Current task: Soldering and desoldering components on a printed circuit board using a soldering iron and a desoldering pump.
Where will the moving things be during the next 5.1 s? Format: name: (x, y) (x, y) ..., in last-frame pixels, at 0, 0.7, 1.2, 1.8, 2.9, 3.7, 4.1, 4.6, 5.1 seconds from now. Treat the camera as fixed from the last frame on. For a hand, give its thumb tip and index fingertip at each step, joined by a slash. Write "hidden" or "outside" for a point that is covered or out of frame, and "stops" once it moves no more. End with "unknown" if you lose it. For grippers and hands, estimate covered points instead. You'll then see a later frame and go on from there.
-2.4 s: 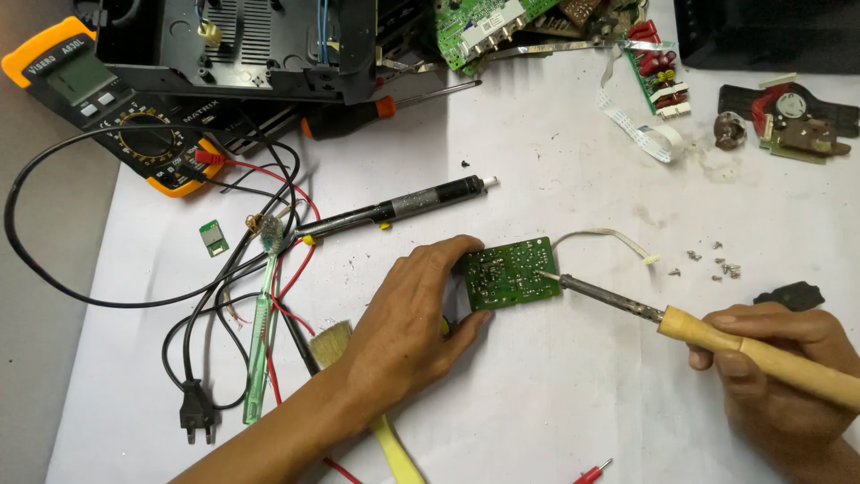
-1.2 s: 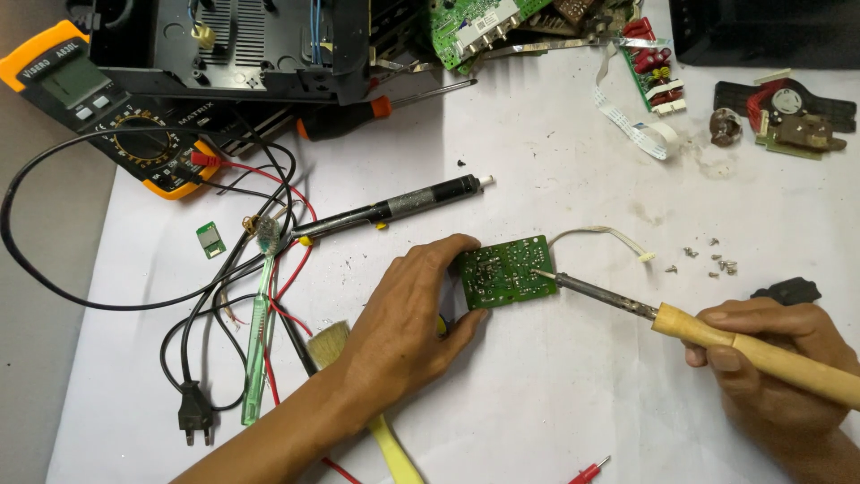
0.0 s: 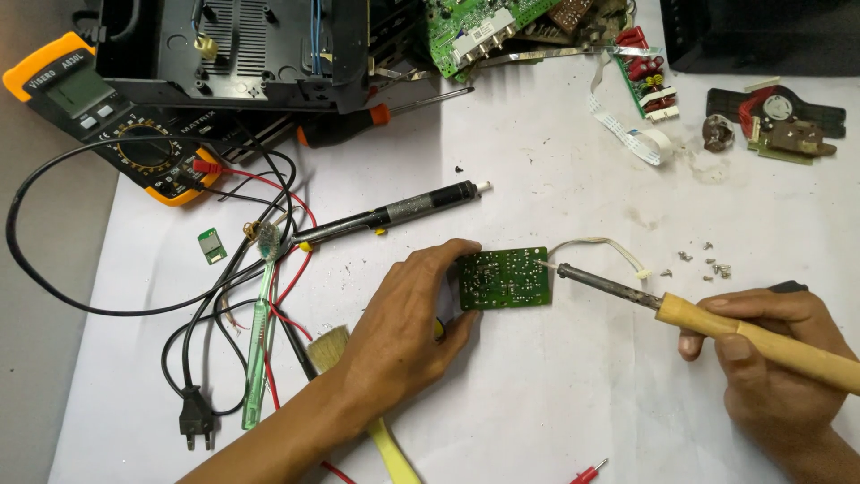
wooden-handled soldering iron: (685, 316) (690, 313) (691, 307) (694, 312) (678, 325) (671, 326) (670, 327) stops
right hand: (729, 329)/(725, 307) (735, 330)/(735, 307) (741, 327)/(731, 300) (749, 333)/(738, 309) (727, 337)/(716, 317) (715, 335)/(706, 316) (714, 336)/(708, 317) (715, 338)/(708, 318) (708, 344)/(706, 320)

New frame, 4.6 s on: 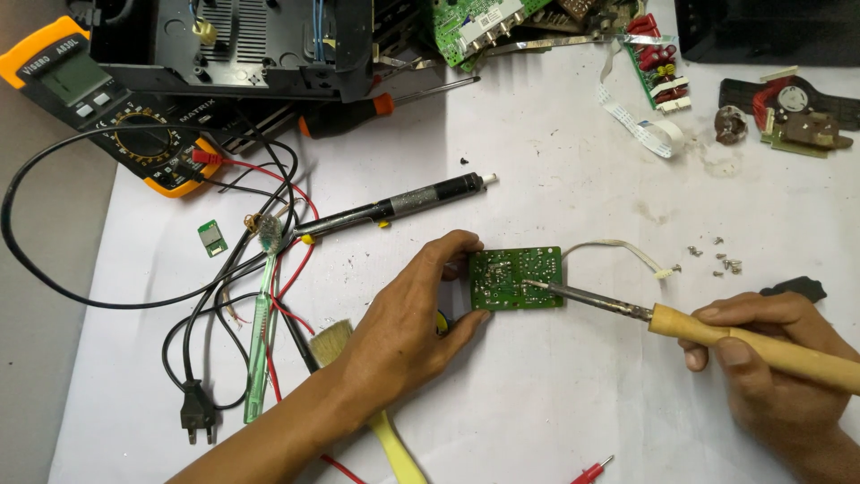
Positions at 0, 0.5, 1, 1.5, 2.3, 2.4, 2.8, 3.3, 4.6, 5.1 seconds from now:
wooden-handled soldering iron: (679, 325) (678, 330) (680, 331) (675, 330) (682, 332) (684, 332) (687, 333) (698, 332) (720, 317) (703, 317)
left hand: (482, 316)/(474, 245) (482, 316)/(473, 243) (482, 314)/(474, 244) (482, 316)/(473, 243) (486, 316)/(471, 240) (486, 316)/(471, 240) (488, 316)/(472, 240) (486, 317)/(471, 239) (479, 310)/(468, 241) (470, 303)/(467, 239)
right hand: (725, 335)/(718, 315) (718, 341)/(716, 317) (724, 341)/(720, 318) (717, 344)/(715, 322) (729, 343)/(723, 326) (732, 342)/(723, 323) (737, 344)/(728, 324) (751, 341)/(741, 329) (776, 318)/(759, 312) (751, 316)/(741, 313)

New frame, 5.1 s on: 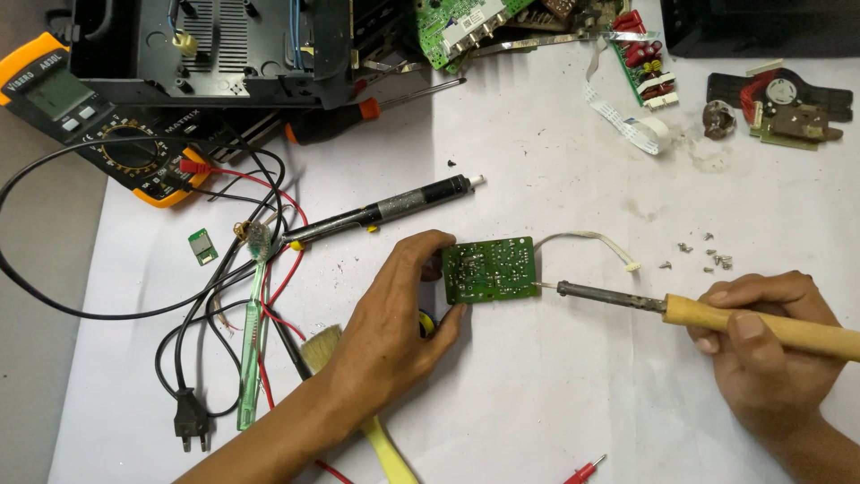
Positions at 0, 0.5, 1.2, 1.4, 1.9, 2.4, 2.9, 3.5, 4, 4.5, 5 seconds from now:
right hand: (740, 312)/(731, 309) (734, 313)/(721, 309) (731, 313)/(720, 309) (737, 313)/(726, 309) (723, 317)/(710, 311) (721, 319)/(708, 310) (728, 308)/(717, 302) stops

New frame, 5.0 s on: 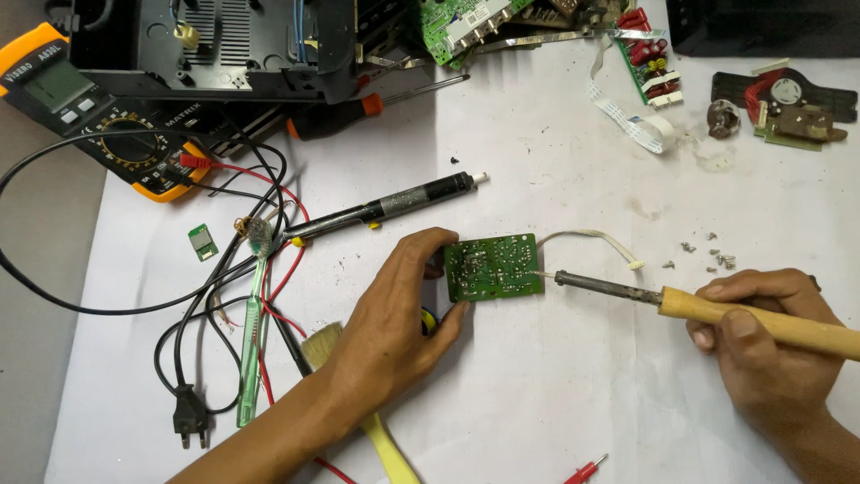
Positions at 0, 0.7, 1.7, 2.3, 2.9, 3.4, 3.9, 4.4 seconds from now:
wooden-handled soldering iron: (688, 307) (693, 308) (793, 280) (786, 273) (779, 266) (711, 296) (692, 306) (689, 305)
right hand: (733, 308)/(720, 300) (741, 313)/(730, 300) outside/(840, 270) unknown

